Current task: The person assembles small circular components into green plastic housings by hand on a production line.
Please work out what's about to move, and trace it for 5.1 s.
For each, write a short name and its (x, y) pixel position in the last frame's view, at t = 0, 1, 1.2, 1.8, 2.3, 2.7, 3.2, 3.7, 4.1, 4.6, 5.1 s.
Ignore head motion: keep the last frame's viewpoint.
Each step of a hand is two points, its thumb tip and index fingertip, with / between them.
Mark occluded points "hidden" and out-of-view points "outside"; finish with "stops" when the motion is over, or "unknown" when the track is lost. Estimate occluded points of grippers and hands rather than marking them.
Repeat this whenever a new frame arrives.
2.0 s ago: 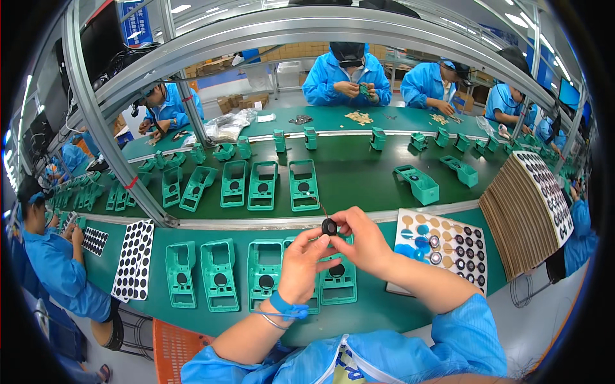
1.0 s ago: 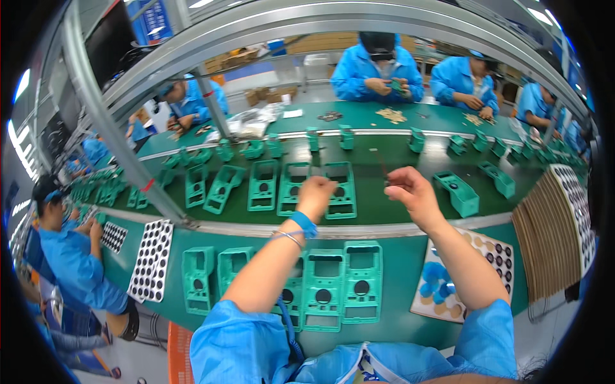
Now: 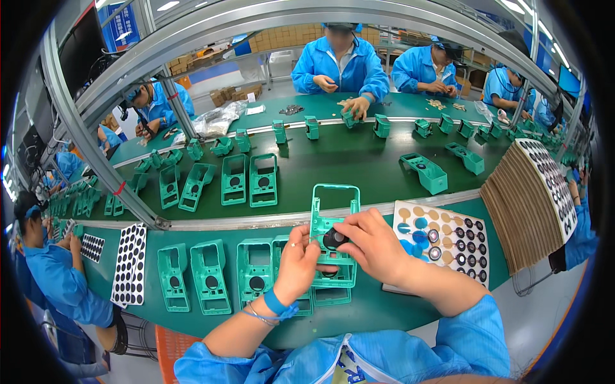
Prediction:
green plastic housing: (334, 233) (329, 243) (329, 244) (332, 242) (341, 255) (343, 255) (341, 256) (377, 164) (388, 165) stops
small round black speaker with wire: (335, 237) (310, 254) (311, 253) (319, 260) (339, 264) (350, 255) (348, 256) (381, 153) (410, 158) stops
left hand: (315, 241)/(319, 228) (327, 267)/(325, 243) (325, 268)/(325, 243) (326, 269)/(324, 247) (332, 267)/(327, 255) (336, 259)/(333, 247) (340, 262)/(342, 255) (276, 239)/(264, 213) (195, 274)/(200, 259) (304, 267)/(310, 266) (375, 266)/(377, 263)
right hand: (346, 249)/(340, 227) (343, 269)/(336, 254) (343, 269)/(335, 255) (338, 287)/(333, 261) (363, 225)/(364, 192) (358, 217)/(346, 198) (355, 218)/(347, 206) (385, 168)/(391, 179) (432, 237)/(435, 238) (429, 253)/(434, 250) (429, 251)/(424, 245)

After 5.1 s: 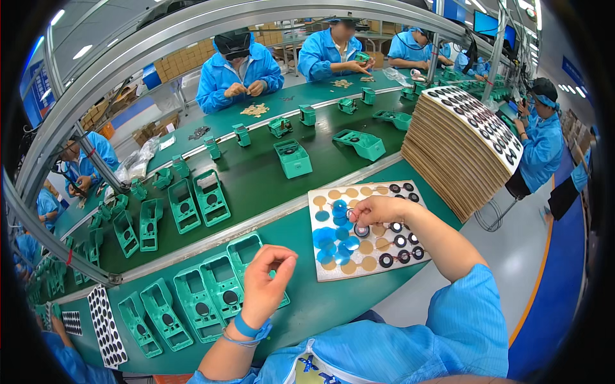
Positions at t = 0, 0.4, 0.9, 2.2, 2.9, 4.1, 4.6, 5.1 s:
green plastic housing: (211, 198) (211, 198) (211, 198) (248, 265) (249, 266) (233, 271) (225, 272) (219, 272)
small round black speaker with wire: (354, 215) (325, 264) (322, 245) (229, 280) (234, 285) (225, 289) (218, 289) (220, 299)
left hand: (294, 262)/(296, 258) (313, 260)/(324, 264) (296, 237)/(308, 240) (229, 278)/(230, 265) (241, 295)/(230, 273) (233, 299)/(221, 279) (218, 299)/(213, 275) (223, 302)/(220, 286)
right hand: (359, 228)/(353, 224) (329, 261)/(321, 256) (333, 248)/(320, 233) (254, 284)/(238, 263) (259, 292)/(240, 277) (256, 305)/(234, 281) (235, 285)/(237, 255) (228, 298)/(227, 278)

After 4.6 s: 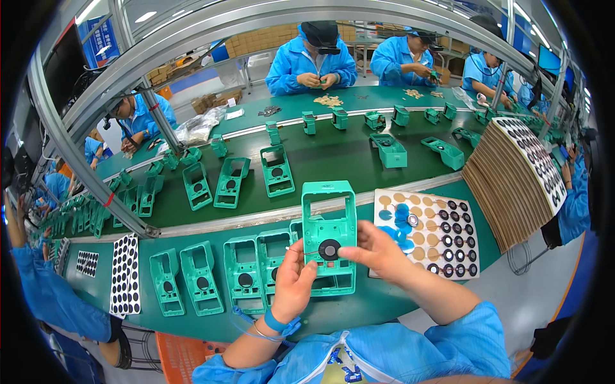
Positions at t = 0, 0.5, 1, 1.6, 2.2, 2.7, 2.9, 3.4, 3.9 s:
green plastic housing: (329, 237) (323, 236) (328, 215) (352, 155) (338, 164) (365, 156) stops
small round black speaker with wire: (329, 250) (325, 261) (325, 218) (347, 154) (335, 166) (361, 148) stops
small round black speaker with wire: (412, 221) (412, 221) (412, 221) (412, 221) (412, 221) (412, 221) (412, 221) (412, 221) (387, 229)
left hand: (316, 263)/(314, 238) (321, 266)/(320, 251) (307, 250)/(305, 235) (266, 271)/(263, 256) (247, 274)/(242, 259) (236, 277)/(234, 262) (226, 254)/(229, 237) (350, 229)/(351, 221) (361, 220)/(358, 214)
right hand: (345, 248)/(345, 222) (329, 262)/(330, 243) (329, 217)/(325, 212) (350, 150)/(348, 150) (344, 175)/(352, 143) (368, 181)/(383, 175) (384, 223)/(397, 216) (393, 212)/(396, 209) (393, 229)/(388, 226)

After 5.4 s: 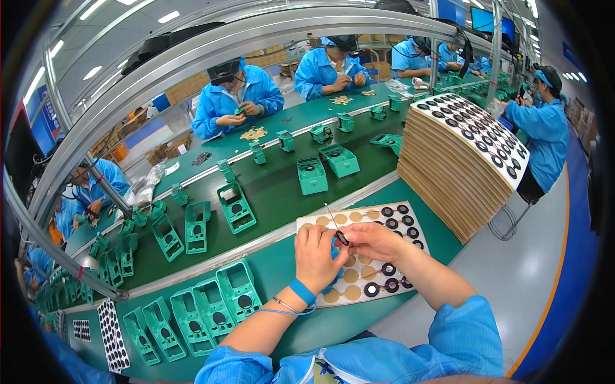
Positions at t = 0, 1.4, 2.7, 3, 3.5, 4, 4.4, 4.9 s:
green plastic housing: (236, 207) (294, 280) (261, 299) (252, 300) (246, 298) (235, 297) (250, 196) (259, 195)
small round black speaker with wire: (342, 238) (288, 285) (261, 307) (256, 307) (244, 308) (228, 305) (244, 195) (254, 188)
left hand: (342, 246)/(335, 233) (286, 287)/(281, 268) (277, 308)/(267, 283) (272, 307)/(261, 283) (267, 308)/(255, 287) (251, 302)/(249, 285) (172, 271)/(163, 251) (93, 338)/(89, 323)
right hand: (348, 234)/(337, 236) (309, 290)/(300, 270) (298, 314)/(282, 295) (292, 326)/(278, 294) (276, 296)/(276, 282) (279, 272)/(288, 239) (285, 182)/(290, 182) (350, 228)/(346, 224)

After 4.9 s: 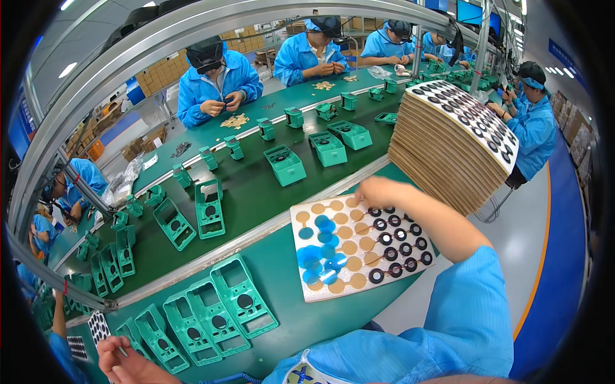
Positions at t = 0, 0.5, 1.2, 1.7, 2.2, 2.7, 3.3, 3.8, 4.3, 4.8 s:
small round black speaker with wire: (375, 211) (370, 212) (364, 214) (343, 251) (337, 262) (330, 272) (354, 258) (339, 269) (328, 266) (307, 255)
round blue protective film: hidden hidden (359, 212) (338, 247) (333, 255) (327, 264) (315, 275) (312, 281) hidden hidden
left hand: (117, 369)/(107, 350) (296, 273)/(295, 266) (336, 245)/(334, 242) (340, 255)/(345, 258) (334, 265)/(337, 267) (327, 271)/(326, 274) (305, 272)/(302, 274) (297, 258)/(290, 259) (326, 263)/(315, 236) (315, 255)/(306, 226)
right hand: (363, 200)/(358, 198) (368, 217)/(364, 214) (374, 198)/(372, 198) (356, 259)/(351, 251) (352, 269)/(347, 261) (348, 276)/(344, 267) (376, 237)/(373, 236) (359, 241)/(357, 240) (345, 238)/(343, 237) (320, 268)/(312, 242)

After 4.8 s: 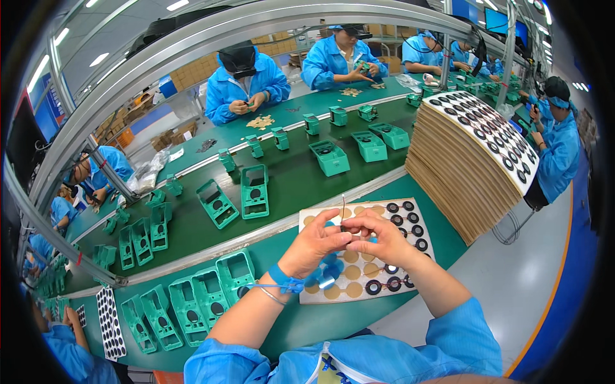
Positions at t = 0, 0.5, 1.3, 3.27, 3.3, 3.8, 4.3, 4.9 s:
green plastic housing: (255, 191) (252, 192) (291, 247) (274, 272) (262, 277) (268, 268) (285, 172) (261, 183)
small round black speaker with wire: (344, 228) (323, 208) (279, 253) (271, 283) (256, 289) (260, 278) (279, 166) (256, 176)
left hand: (348, 234)/(340, 212) (250, 191)/(241, 190) (279, 244)/(284, 239) (287, 284)/(282, 262) (287, 284)/(283, 262) (289, 270)/(290, 260) (216, 256)/(197, 231) (131, 293)/(138, 291)
right hand: (350, 249)/(345, 225) (341, 225)/(337, 208) (315, 259)/(304, 237) (320, 242)/(323, 199) (314, 244)/(316, 204) (304, 231)/(291, 199) (303, 173)/(317, 180) (377, 217)/(374, 213)

